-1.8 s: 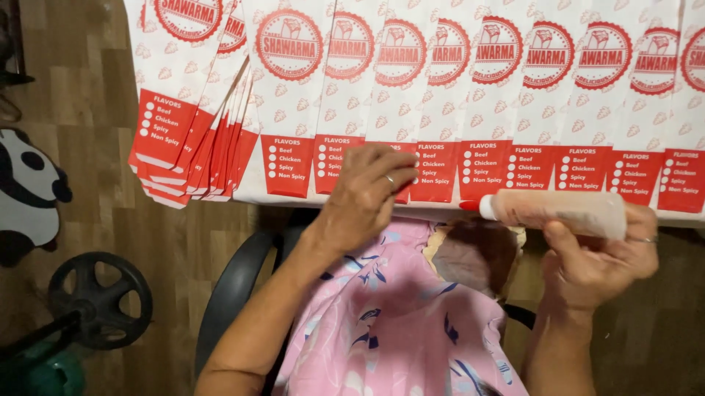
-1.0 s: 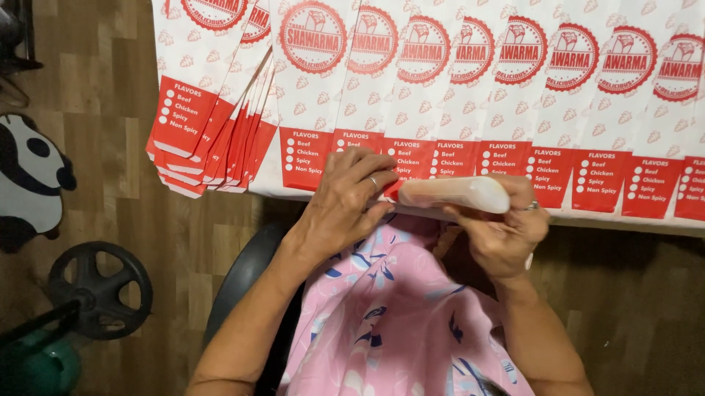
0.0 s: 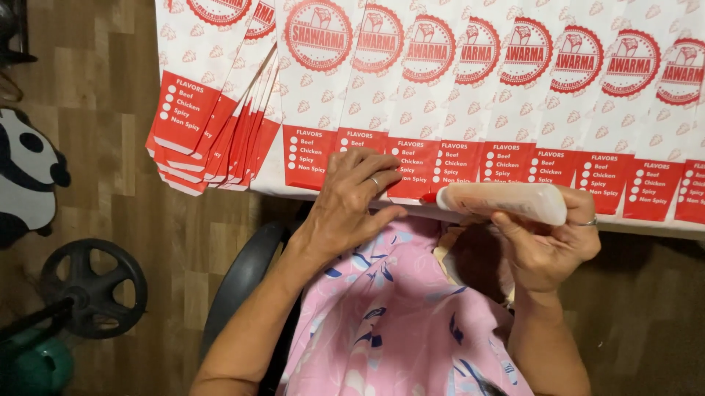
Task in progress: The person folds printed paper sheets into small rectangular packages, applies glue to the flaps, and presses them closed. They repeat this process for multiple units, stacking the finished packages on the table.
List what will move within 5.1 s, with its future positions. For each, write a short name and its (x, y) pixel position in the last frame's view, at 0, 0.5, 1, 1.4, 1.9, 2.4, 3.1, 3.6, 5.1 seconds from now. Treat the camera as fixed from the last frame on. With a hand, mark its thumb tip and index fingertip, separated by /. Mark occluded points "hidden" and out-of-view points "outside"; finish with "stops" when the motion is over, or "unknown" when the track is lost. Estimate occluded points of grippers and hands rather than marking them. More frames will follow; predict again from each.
glue bottle with red nozzle: (498, 201) (492, 202) (471, 196) (450, 195) (500, 193) (413, 180) (388, 176) (434, 183) (408, 176)
left hand: (410, 212)/(399, 175) (407, 191)/(397, 174) (382, 179)/(400, 180) (377, 180)/(399, 173) (350, 163)/(353, 157) (340, 196)/(339, 168) (341, 199)/(337, 170) (346, 180)/(335, 171) (300, 176)/(295, 170)
right hand: (497, 207)/(529, 204) (490, 210)/(525, 199) (485, 203)/(517, 190) (448, 205)/(480, 191) (504, 199)/(543, 189) (421, 188)/(446, 170) (392, 184)/(418, 165) (433, 191)/(468, 179) (420, 187)/(450, 163)

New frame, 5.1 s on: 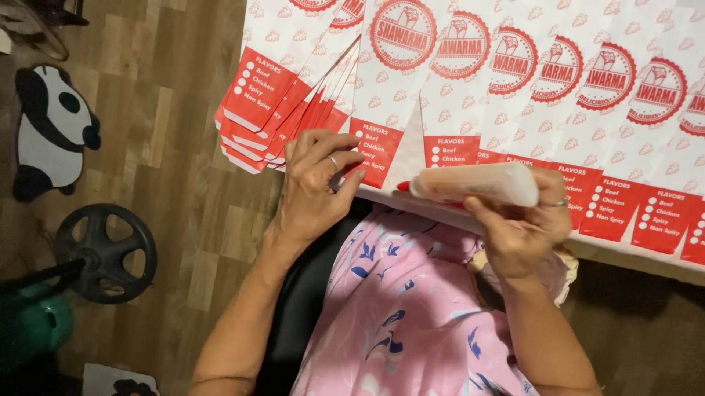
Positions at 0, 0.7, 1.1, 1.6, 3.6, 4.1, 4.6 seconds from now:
glue bottle with red nozzle: (471, 184) (425, 173) (397, 167) (429, 177) hidden outside outside
left hand: (366, 168)/(362, 161) (346, 191)/(362, 161) (346, 189)/(362, 162) (359, 178)/(363, 159) (450, 200)/(477, 179) (434, 195)/(467, 168) (417, 195)/(467, 169)
right hand: (482, 196)/(519, 177) (432, 184)/(452, 168) (408, 176)/(426, 159) (437, 187)/(462, 171) unknown

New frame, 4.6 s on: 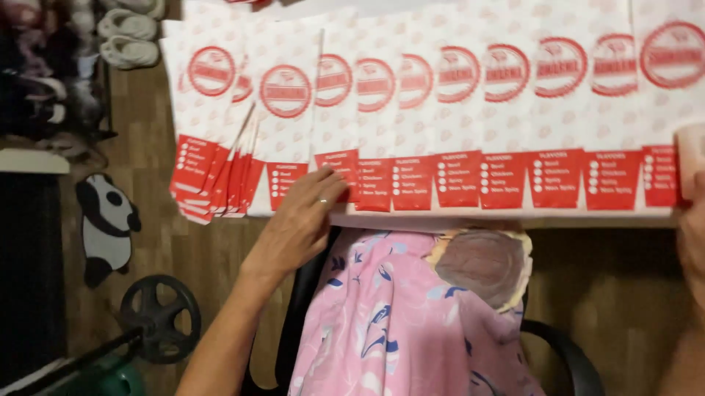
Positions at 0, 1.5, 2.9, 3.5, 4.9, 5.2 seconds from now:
glue bottle with red nozzle: (693, 156) outside stops
red and white shawarma paper pouch: (672, 97) (633, 91) (641, 91) (637, 96) (654, 101) (655, 101)
left hand: (318, 216)/(345, 185) (660, 201)/(667, 184) (482, 253)/(489, 248) (683, 199)/outside (676, 200)/(662, 198) (666, 195)/(654, 199)
right hand: (704, 170)/(684, 186) (693, 205)/(699, 193) (506, 254)/(501, 248) outside outside outside

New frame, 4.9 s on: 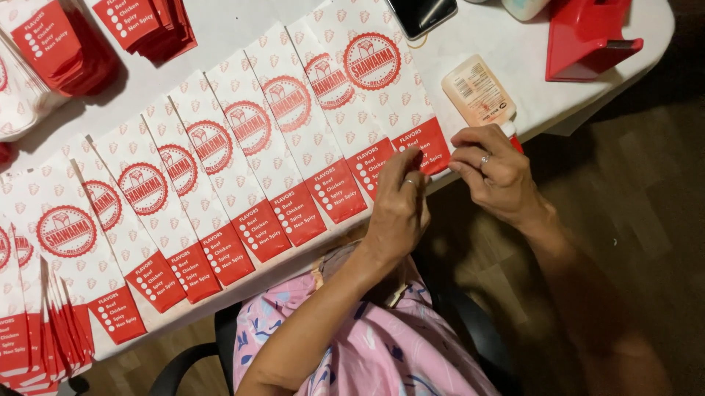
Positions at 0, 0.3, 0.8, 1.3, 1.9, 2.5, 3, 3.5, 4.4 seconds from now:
left hand: (425, 174)/(422, 172) (423, 169)/(420, 174) (419, 172)/(416, 170) (425, 172)/(413, 160) (384, 195)/(382, 184) (382, 201)/(376, 199) (379, 204)/(377, 201) (378, 197)/(374, 202) (386, 198)/(371, 186)
right hand: (449, 157)/(451, 157) (447, 156)/(453, 160) (437, 149)/(453, 142) (445, 144)/(452, 142) (432, 165)/(436, 154) (402, 188)/(394, 180) (404, 189)/(401, 185) (396, 182)/(406, 184) (401, 175)/(401, 169)

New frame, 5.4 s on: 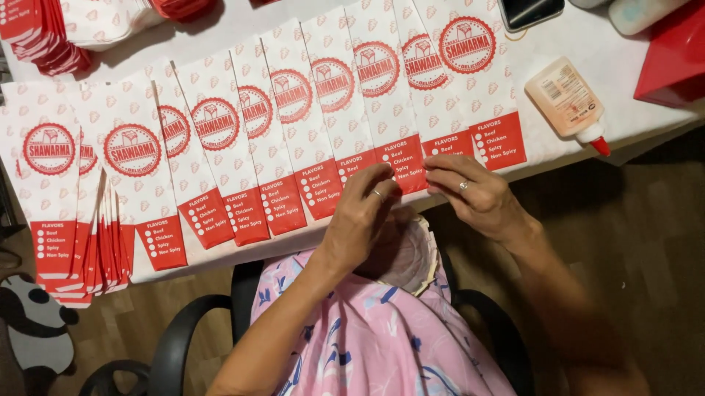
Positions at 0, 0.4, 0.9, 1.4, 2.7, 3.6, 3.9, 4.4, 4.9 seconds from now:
left hand: (398, 193)/(398, 186) (400, 193)/(398, 187) (403, 199)/(400, 195) (402, 194)/(392, 200) (399, 197)/(395, 184) (350, 210)/(347, 198) (355, 208)/(352, 198) (360, 209)/(353, 192) (354, 217)/(356, 202)
right hand: (429, 185)/(423, 176) (427, 186)/(422, 180) (428, 191)/(426, 188) (423, 185)/(431, 187) (402, 183)/(421, 170) (378, 202)/(373, 191) (374, 200)/(367, 186) (375, 199)/(368, 185) (379, 209)/(374, 196)

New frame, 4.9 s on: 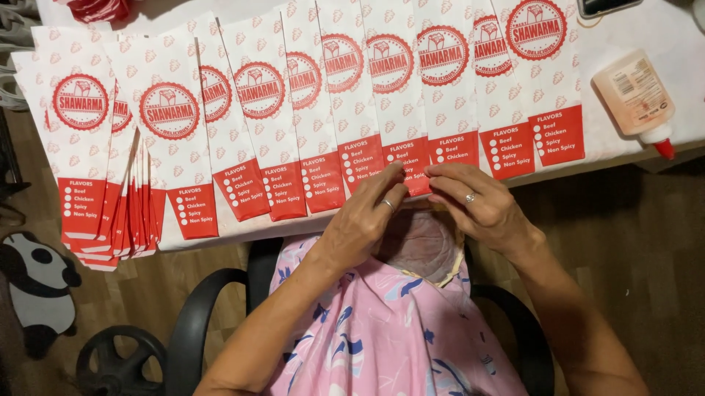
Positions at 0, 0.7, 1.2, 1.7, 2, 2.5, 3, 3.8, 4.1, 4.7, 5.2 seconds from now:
red and white shawarma paper pouch: (350, 101) (350, 101) (350, 101) (350, 101) (350, 101) (350, 101) (350, 101) (350, 102) (352, 102) (351, 102) (355, 115)
left hand: (403, 200)/(407, 185) (403, 196)/(402, 189) (400, 188)/(394, 193) (396, 188)/(391, 178) (418, 187)/(400, 172) (398, 191)/(397, 173) (400, 191)/(398, 171) (350, 198)/(353, 182) (357, 198)/(356, 185) (349, 195)/(345, 193) (349, 213)/(349, 205)
right hand: (430, 194)/(427, 180) (431, 188)/(426, 183) (426, 181)/(430, 183) (421, 176)/(433, 169) (426, 176)/(430, 168) (410, 182)/(429, 166) (425, 175)/(427, 167) (378, 192)/(372, 179) (375, 191)/(367, 179) (374, 192)/(373, 186) (378, 199)/(381, 194)

